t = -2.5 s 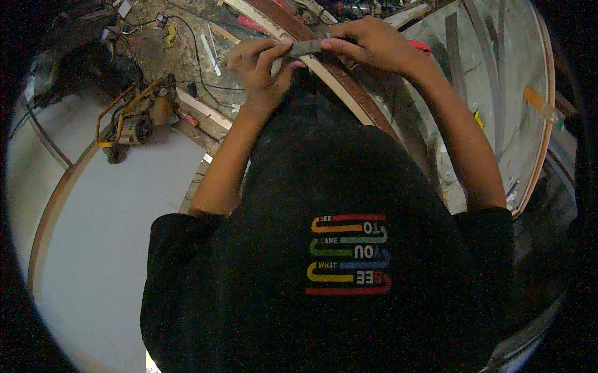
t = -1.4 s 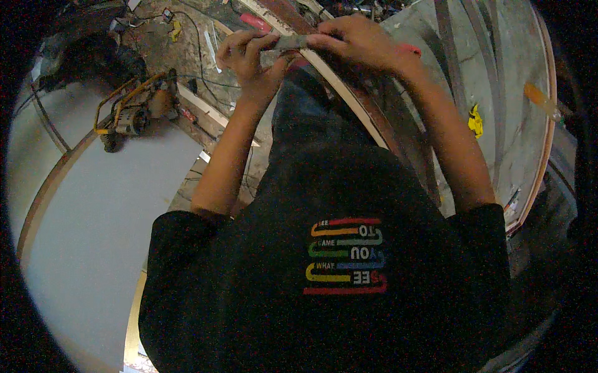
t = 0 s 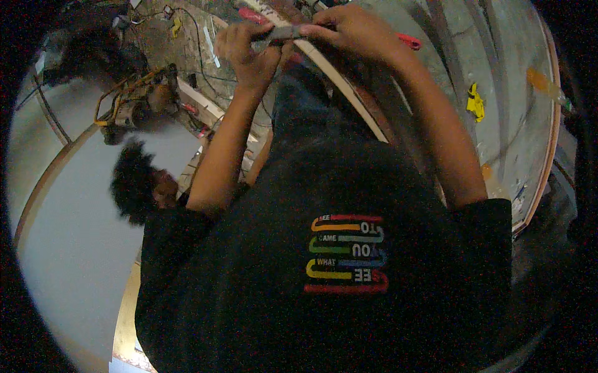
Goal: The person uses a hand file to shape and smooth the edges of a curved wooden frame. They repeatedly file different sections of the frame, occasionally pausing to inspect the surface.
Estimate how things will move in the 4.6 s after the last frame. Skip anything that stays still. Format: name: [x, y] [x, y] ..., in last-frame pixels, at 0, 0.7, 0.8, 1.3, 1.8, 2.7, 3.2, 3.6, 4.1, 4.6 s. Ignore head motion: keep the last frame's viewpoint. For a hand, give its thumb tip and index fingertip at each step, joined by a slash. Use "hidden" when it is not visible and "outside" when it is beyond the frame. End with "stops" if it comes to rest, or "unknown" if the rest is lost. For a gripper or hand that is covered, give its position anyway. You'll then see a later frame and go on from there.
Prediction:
metal hand file with red handle: [332, 35] [337, 41] [339, 38] [342, 46] [351, 50] [353, 64] [363, 75] [362, 78] [420, 88] [415, 103]
left hand: [288, 42]/[269, 29] [275, 43]/[273, 33] [279, 42]/[279, 32] [287, 46]/[286, 33] [299, 56]/[291, 40] [303, 60]/[292, 50] [312, 71]/[307, 58] [305, 79]/[306, 70] [345, 88]/[276, 52] [343, 74]/[276, 44]
right hand: [304, 37]/[314, 32] [306, 37]/[315, 32] [312, 38]/[316, 34] [321, 45]/[324, 39] [328, 49]/[336, 44] [330, 64]/[340, 56] [343, 73]/[351, 67] [343, 78]/[352, 70] [424, 93]/[424, 97] [415, 112]/[414, 114]

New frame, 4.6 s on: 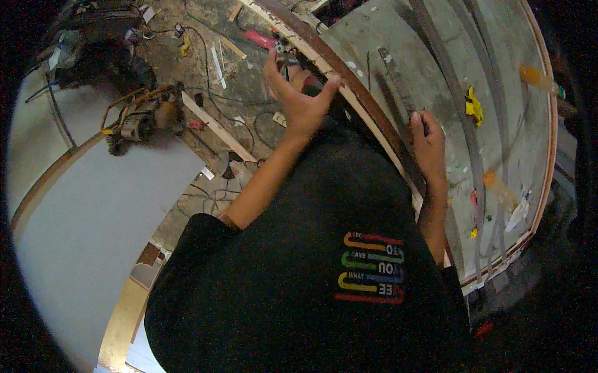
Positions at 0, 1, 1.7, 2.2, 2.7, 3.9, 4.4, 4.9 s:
metal hand file with red handle: [411, 107] [390, 143] [326, 118] [323, 116] [296, 121] [267, 99] [234, 67] [248, 79]
left hand: [339, 78]/[276, 51] [301, 98]/[314, 63] outside outside outside outside outside outside
right hand: [412, 115]/[411, 120] [393, 139]/[403, 115] [325, 117]/[349, 107] [315, 108]/[327, 98] [296, 122]/[319, 111] [257, 98]/[262, 93] [232, 79]/[255, 57] [232, 78]/[255, 58]

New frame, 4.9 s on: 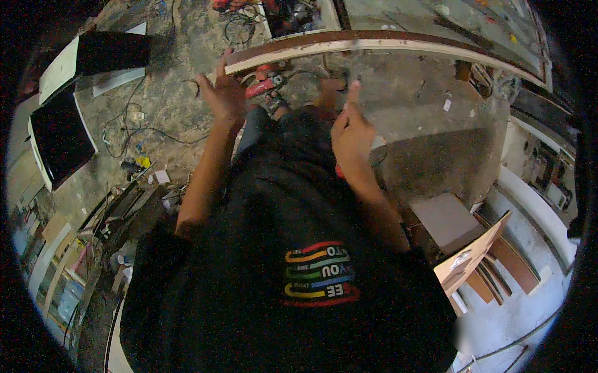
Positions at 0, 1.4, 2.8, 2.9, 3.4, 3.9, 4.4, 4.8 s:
metal hand file with red handle: [351, 101] [313, 111] [329, 112] [325, 111] [304, 109] [341, 103] [408, 99] [404, 99]
left hand: [195, 74]/[231, 49] [191, 75]/[230, 52] [200, 63]/[239, 53] [201, 64]/[240, 54] [205, 61]/[244, 57] [246, 56]/[229, 45] [248, 56]/[240, 45] [245, 58]/[229, 47]
right hand: [336, 113]/[343, 83] [317, 117]/[317, 91] [312, 112]/[315, 96] [314, 111]/[316, 93] [307, 115]/[303, 86] [343, 108]/[346, 86] [397, 106]/[397, 87] [398, 107]/[400, 91]

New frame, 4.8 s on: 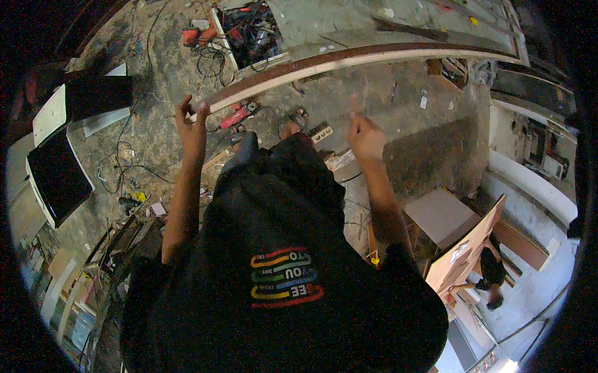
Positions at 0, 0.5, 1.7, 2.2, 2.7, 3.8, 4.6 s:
metal hand file with red handle: [356, 114] [372, 108] [449, 105] [438, 49] [390, 25] [355, 34] [360, 50]
short dark brown veneer strip: [411, 29] [411, 29] [400, 25] [382, 12] [352, 12] [352, 5] [352, 5]
left hand: [205, 105]/[191, 96] [254, 118]/[245, 92] [360, 17]/[353, 23] [337, 4]/[327, 11] [293, 21]/[287, 26] [337, 76]/[327, 63] [326, 81]/[327, 79]
right hand: [351, 122]/[351, 107] [370, 116]/[369, 97] [448, 101]/[450, 97] [428, 42]/[421, 39] [381, 30]/[374, 30] [353, 37]/[346, 39] [356, 56]/[352, 57]

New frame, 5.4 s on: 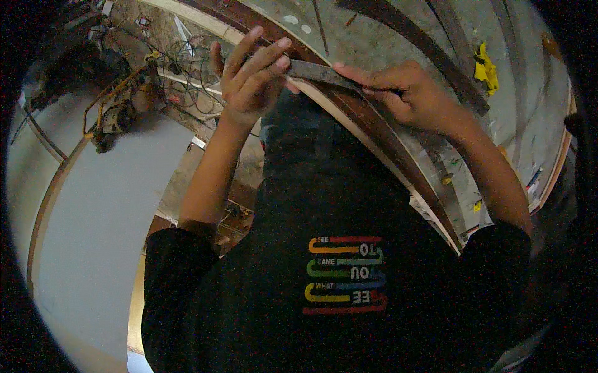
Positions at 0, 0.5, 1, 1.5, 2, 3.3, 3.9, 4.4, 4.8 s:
metal hand file with red handle: [360, 82] [360, 86] [346, 101] [364, 82] [348, 62] [369, 87] [359, 113] [383, 113] [365, 122]
left hand: [291, 73]/[287, 59] [283, 71]/[287, 58] [282, 68]/[291, 63] [275, 72]/[286, 64] [282, 73]/[263, 50] [304, 97]/[294, 81] [307, 92]/[297, 86] [310, 107]/[322, 92] [298, 94]/[308, 91]
right hand: [376, 90]/[339, 71] [367, 93]/[333, 71] [357, 110]/[328, 86] [375, 88]/[345, 72] [356, 70]/[321, 54] [373, 96]/[337, 76] [367, 118]/[338, 99] [387, 119]/[359, 98] [367, 129]/[346, 107]

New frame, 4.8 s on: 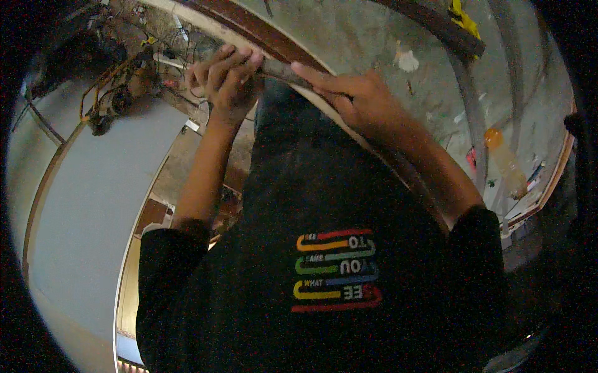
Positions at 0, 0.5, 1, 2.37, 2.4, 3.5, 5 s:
metal hand file with red handle: [322, 85] [336, 93] [358, 104] [379, 126] [376, 127] [386, 147] [400, 161]
left hand: [256, 62]/[260, 56] [273, 71]/[274, 66] [297, 87]/[301, 74] [319, 109]/[329, 99] [318, 108]/[327, 100] [340, 122]/[346, 117] [360, 142]/[369, 139]
right hand: [323, 92]/[296, 68] [338, 100]/[312, 79] [364, 110]/[337, 94] [382, 131]/[364, 115] [381, 132]/[362, 116] [388, 148]/[374, 137] [401, 169]/[391, 157]

